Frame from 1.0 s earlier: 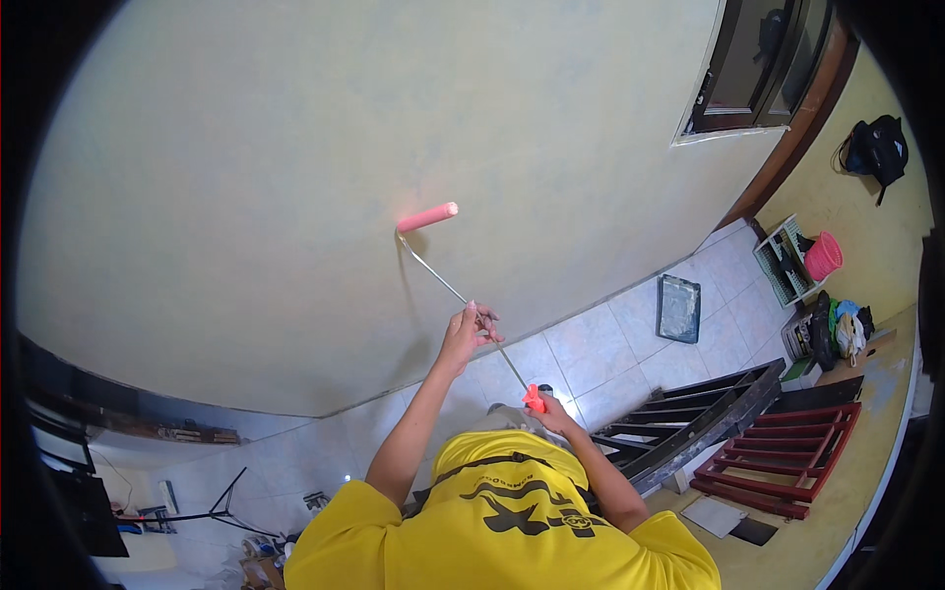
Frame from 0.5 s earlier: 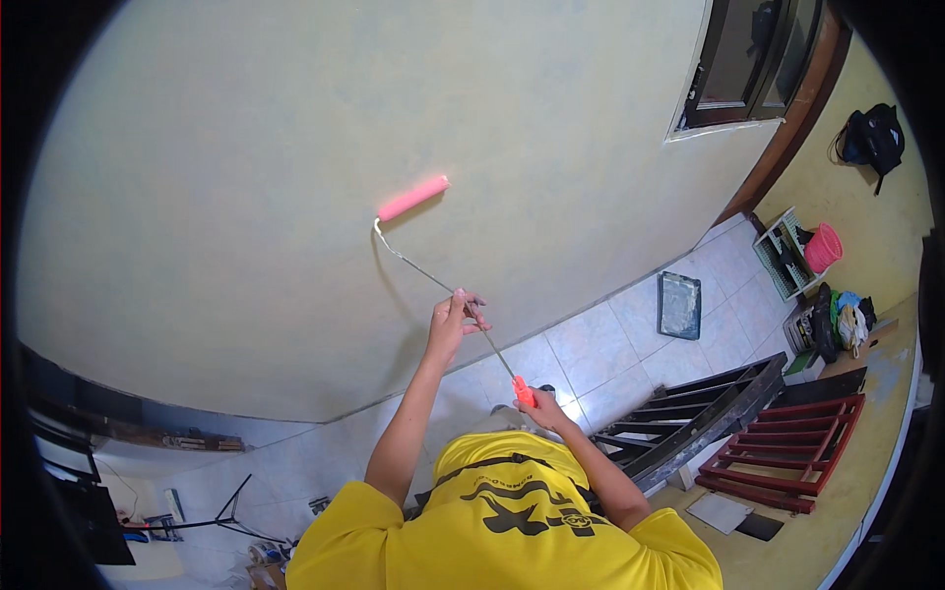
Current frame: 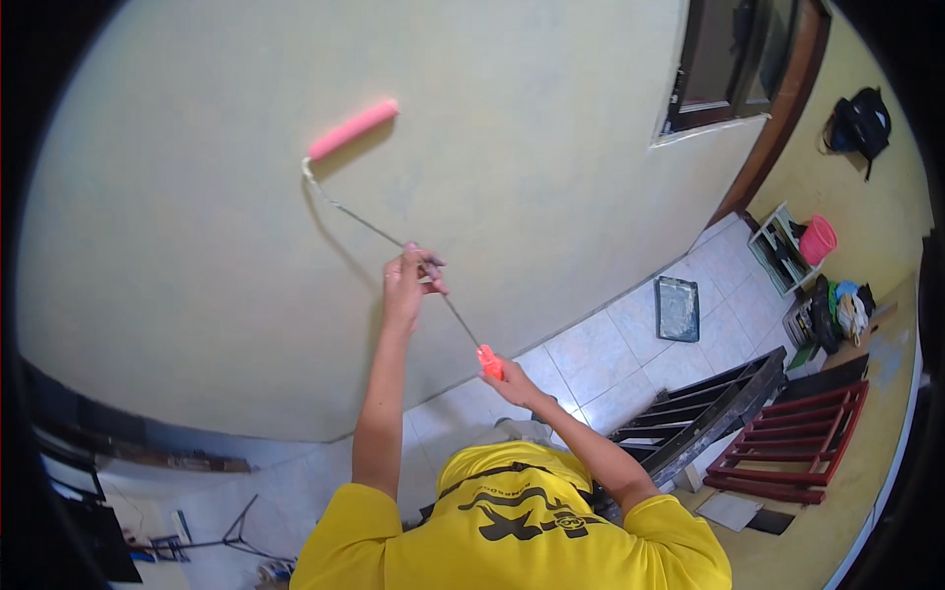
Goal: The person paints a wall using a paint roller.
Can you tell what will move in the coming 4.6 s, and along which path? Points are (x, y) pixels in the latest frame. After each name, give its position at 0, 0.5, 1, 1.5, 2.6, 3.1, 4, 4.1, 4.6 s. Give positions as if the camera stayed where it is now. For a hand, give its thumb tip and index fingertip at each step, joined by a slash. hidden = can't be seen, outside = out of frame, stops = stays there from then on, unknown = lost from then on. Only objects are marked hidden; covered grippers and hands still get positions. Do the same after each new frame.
long-handled pink paint roller: (387, 237) (367, 199) (333, 136) (398, 221) (351, 255) (398, 263) (481, 237) (480, 233) (460, 192)
left hand: (407, 246)/(435, 266) (383, 203)/(418, 236) (341, 143)/(375, 178) (403, 251)/(420, 261) (373, 307)/(363, 305) (419, 312)/(419, 309) (475, 273)/(491, 310) (473, 268)/(488, 306) (451, 216)/(466, 263)
right hand: (479, 375)/(481, 361) (459, 373)/(476, 378) (446, 377)/(470, 388) (469, 406)/(490, 409) (488, 424)/(495, 425) (507, 408)/(524, 417) (543, 396)/(537, 417) (538, 393)/(535, 416) (527, 359)/(524, 391)

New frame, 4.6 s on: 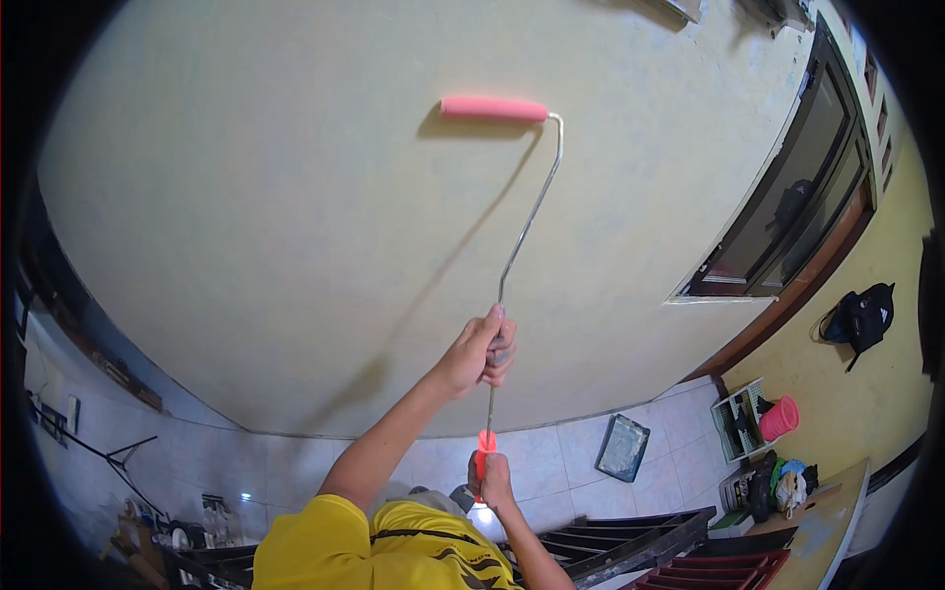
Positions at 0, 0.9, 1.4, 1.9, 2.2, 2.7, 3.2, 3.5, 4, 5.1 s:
long-handled pink paint roller: (503, 279) (485, 368) (512, 245) (491, 346) (483, 362) (483, 244) (450, 361) (446, 365) (444, 361) (433, 348)
left hand: (494, 301)/(486, 347) (467, 397)/(464, 423) (489, 276)/(482, 317) (473, 370)/(472, 398) (472, 383)/(475, 410) (472, 272)/(466, 316) (448, 384)/(446, 411) (448, 390)/(447, 416) (450, 388)/(451, 413) (438, 373)/(437, 399)
right hand: (491, 447)/(474, 473) (471, 474)/(460, 490) (493, 398)/(475, 417) (472, 454)/(464, 466) (469, 467)/(463, 486) (468, 409)/(454, 432) (443, 470)/(436, 487) (447, 473)/(442, 491) (452, 470)/(451, 486) (434, 478)/(435, 487)

